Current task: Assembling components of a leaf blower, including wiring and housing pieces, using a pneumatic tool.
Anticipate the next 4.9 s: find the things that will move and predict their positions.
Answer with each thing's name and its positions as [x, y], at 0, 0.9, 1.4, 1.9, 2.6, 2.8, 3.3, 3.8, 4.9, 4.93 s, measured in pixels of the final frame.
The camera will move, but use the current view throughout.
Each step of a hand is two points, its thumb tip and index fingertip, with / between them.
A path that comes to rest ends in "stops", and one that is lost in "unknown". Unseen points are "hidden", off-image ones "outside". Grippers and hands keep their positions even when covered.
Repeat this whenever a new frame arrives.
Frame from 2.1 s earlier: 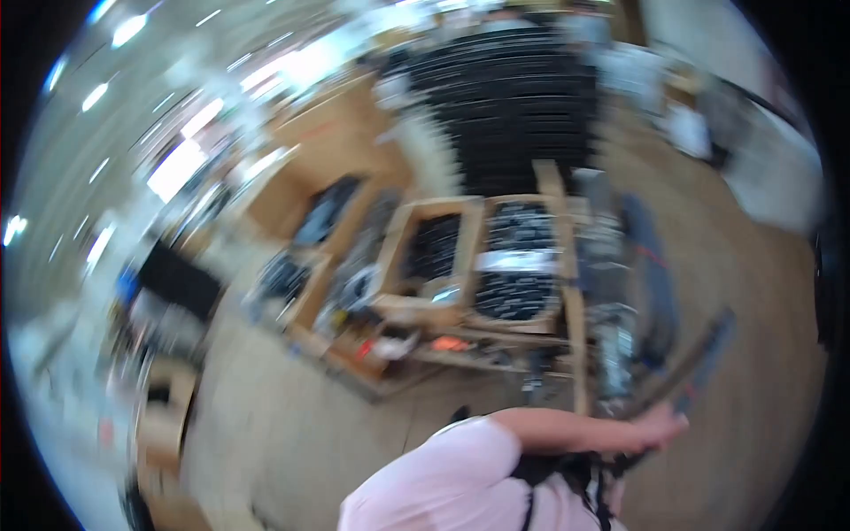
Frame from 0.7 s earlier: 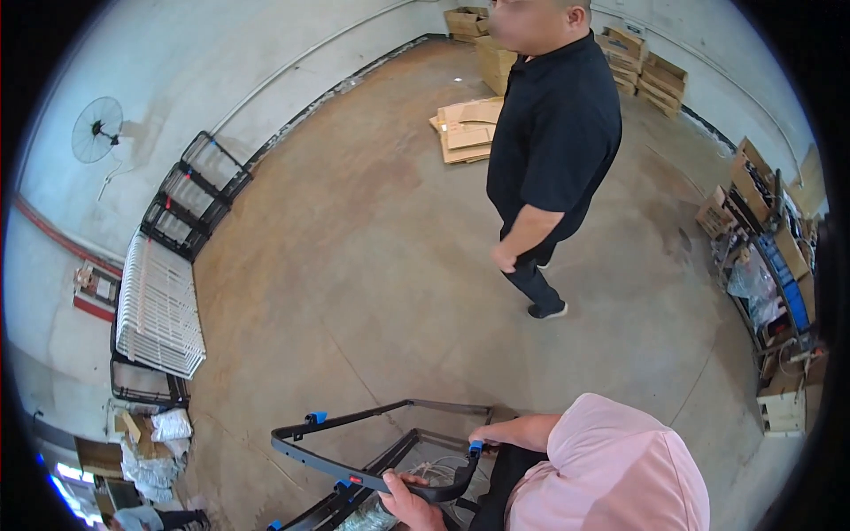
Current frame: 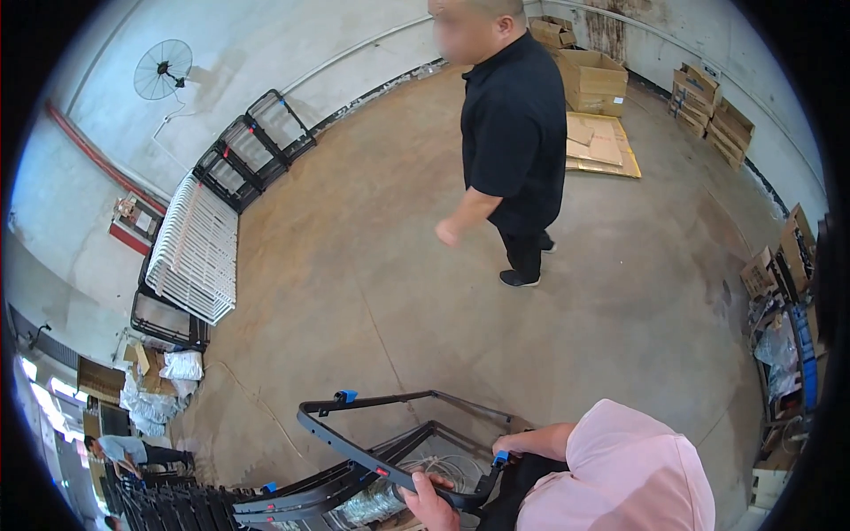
black metal U-shaped handle frame with blue clips: [405, 445] [403, 444] [398, 436] [401, 438] [399, 434] [396, 439] [399, 432] [397, 437] outside outside
left hand: [414, 475]/[420, 471] [421, 472]/[429, 470] [434, 468]/[433, 463] [439, 465]/[439, 460] [443, 460]/[445, 455] [441, 459]/[442, 453] [442, 452]/[442, 448] [443, 450]/[431, 459] outside outside
right hand: [498, 462]/[501, 464] [503, 457]/[508, 461] [505, 450]/[512, 453] [513, 451]/[518, 453] [513, 447]/[513, 453] [506, 451]/[506, 456] [507, 436]/[507, 441] [505, 422]/[506, 427] [381, 507]/[372, 511] [370, 509]/[366, 513]

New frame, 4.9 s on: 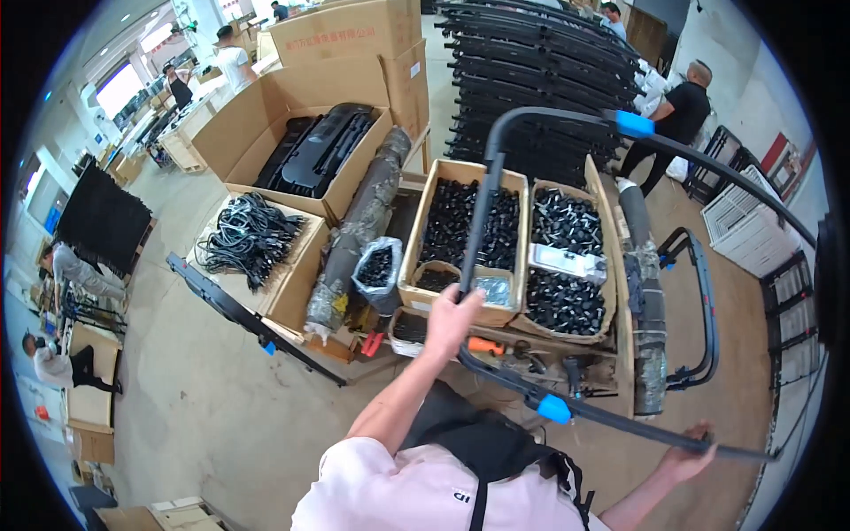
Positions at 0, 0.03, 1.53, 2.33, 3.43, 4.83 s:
black metal U-shaped handle frame with blue clips: [637, 285] [624, 279] [496, 300] [509, 296] [491, 284] [491, 284]
black pneumatic screwdriver with air hose: [574, 373] [574, 373] [574, 373] [569, 369] [674, 406] [603, 362]
left hand: [480, 292]/[478, 300] [459, 289]/[458, 298] [314, 290]/[300, 278] [510, 383]/[508, 363] [669, 366]/[672, 358] [532, 357]/[525, 356]
right hand: [716, 442]/[711, 428] [718, 434]/[712, 424] [567, 398]/[562, 392] [563, 379]/[571, 376] [668, 404]/[671, 392] [594, 363]/[604, 361]

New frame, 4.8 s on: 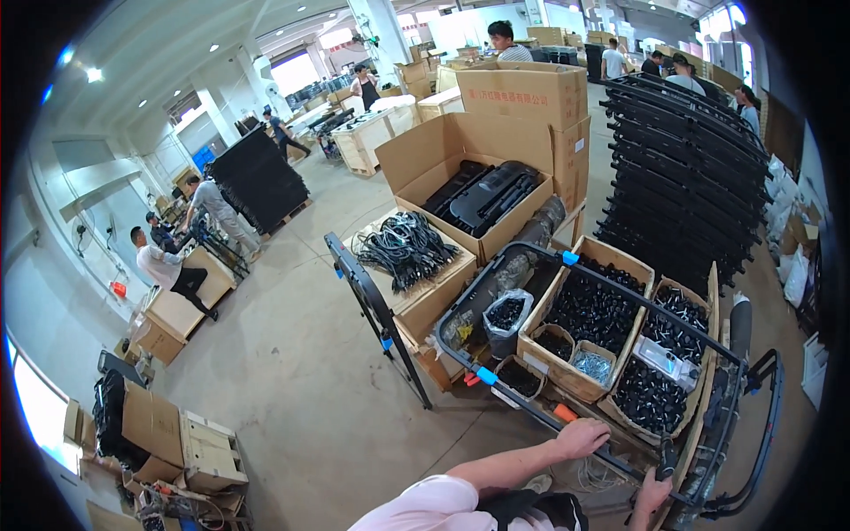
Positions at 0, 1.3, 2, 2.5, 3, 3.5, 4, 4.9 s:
black pneumatic screwdriver with air hose: [661, 471] [684, 459] hidden hidden hidden hidden hidden hidden
left hand: [605, 438]/[600, 436] [416, 430]/[410, 427] [430, 490]/[429, 497] [431, 426]/[428, 421] [435, 488]/[435, 499] [430, 494]/[432, 501] [425, 497]/[426, 499] [446, 507]/[447, 507]
right hand: [653, 469]/[663, 472] [673, 465]/[689, 467] [657, 465]/[682, 452] [671, 449]/[691, 441] [675, 447]/[688, 434] [680, 447]/[701, 443] unknown

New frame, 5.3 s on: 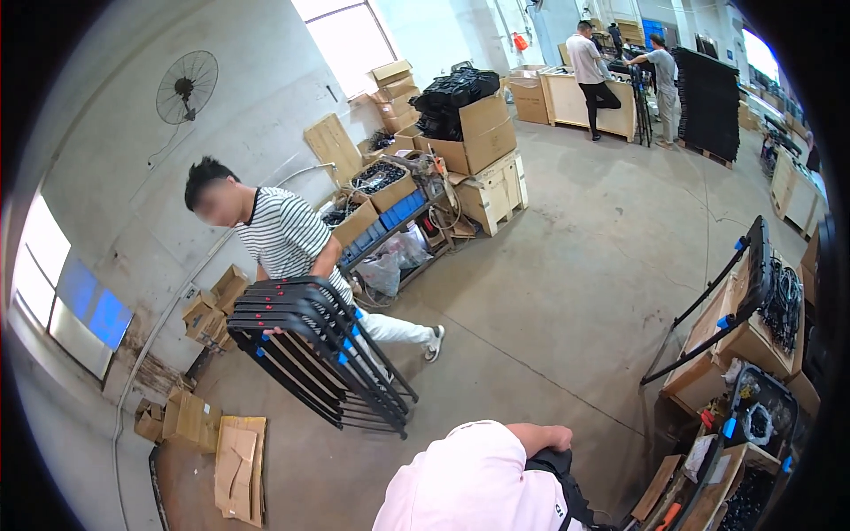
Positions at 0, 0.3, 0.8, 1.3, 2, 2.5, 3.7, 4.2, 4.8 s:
left hand: [562, 446]/[561, 447] [556, 442]/[555, 441] [545, 444]/[545, 441] [550, 453]/[548, 450] [539, 444]/[535, 440] [606, 473]/[606, 475] unknown

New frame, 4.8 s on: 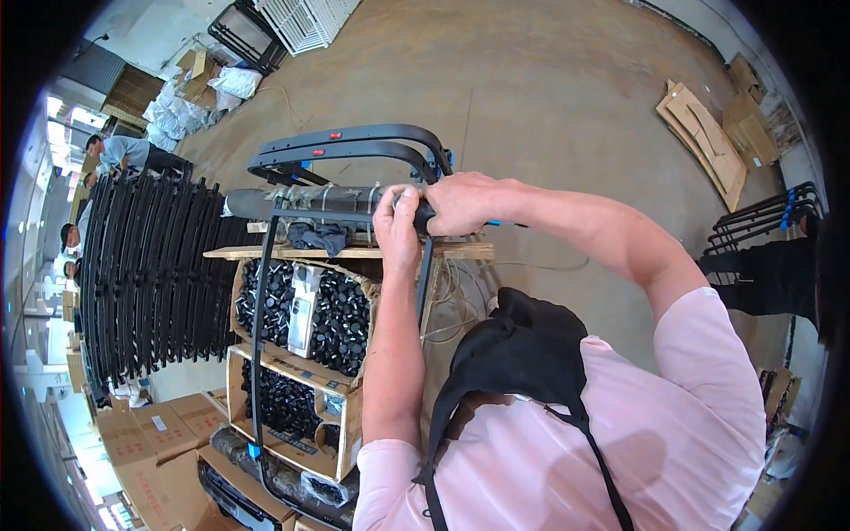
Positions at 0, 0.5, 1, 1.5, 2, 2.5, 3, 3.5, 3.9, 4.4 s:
black pneumatic screwdriver with air hose: [449, 216] [441, 217] [428, 229] [486, 214] [439, 255] [272, 223] [254, 197] [258, 197] [269, 194] [253, 184]
left hand: [409, 192]/[417, 193] [414, 201]/[419, 201] [401, 211]/[407, 212] [453, 191]/[449, 187] [398, 220]/[402, 221] [230, 212]/[243, 211] [218, 189]/[228, 190] [223, 189]/[233, 189] [226, 192]/[235, 191] [250, 252]/[259, 250]
right hand: [441, 228]/[457, 222] [448, 234]/[453, 219] [434, 247]/[437, 242] [468, 231]/[468, 225] [413, 270]/[424, 257] [256, 243]/[270, 228] [241, 208]/[253, 205] [243, 207]/[258, 205] [253, 214]/[262, 214] [255, 196]/[257, 195]

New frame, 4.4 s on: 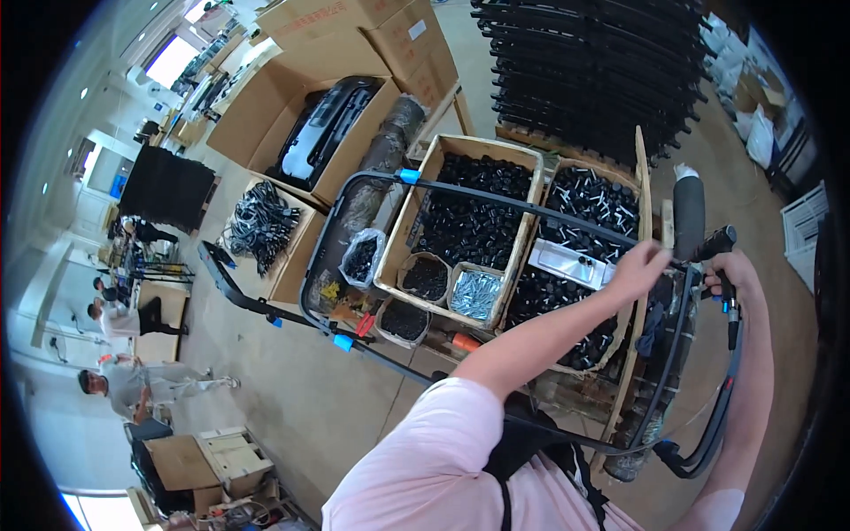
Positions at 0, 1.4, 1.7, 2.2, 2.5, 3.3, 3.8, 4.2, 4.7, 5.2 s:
black pneumatic screwdriver with air hose: [724, 265] [560, 207] [559, 206] [558, 208] [558, 208] [487, 460] [458, 456] [465, 449] [461, 452] [462, 455]
left hand: [666, 251]/[660, 254] [550, 143]/[557, 160] [545, 145]/[555, 160] [544, 145]/[555, 161] [545, 142]/[554, 160] [516, 410]/[519, 414] [471, 408]/[476, 411] [474, 400]/[479, 404] [466, 410]/[473, 409] [464, 419]/[471, 415]
right hand: [713, 262]/[713, 266] [538, 189]/[549, 208] [535, 191]/[546, 208] [538, 199]/[543, 204] [537, 197]/[540, 202] [480, 434]/[503, 448] [449, 440]/[469, 446] [450, 437]/[473, 438] [446, 436]/[469, 440] [447, 440]/[478, 426]

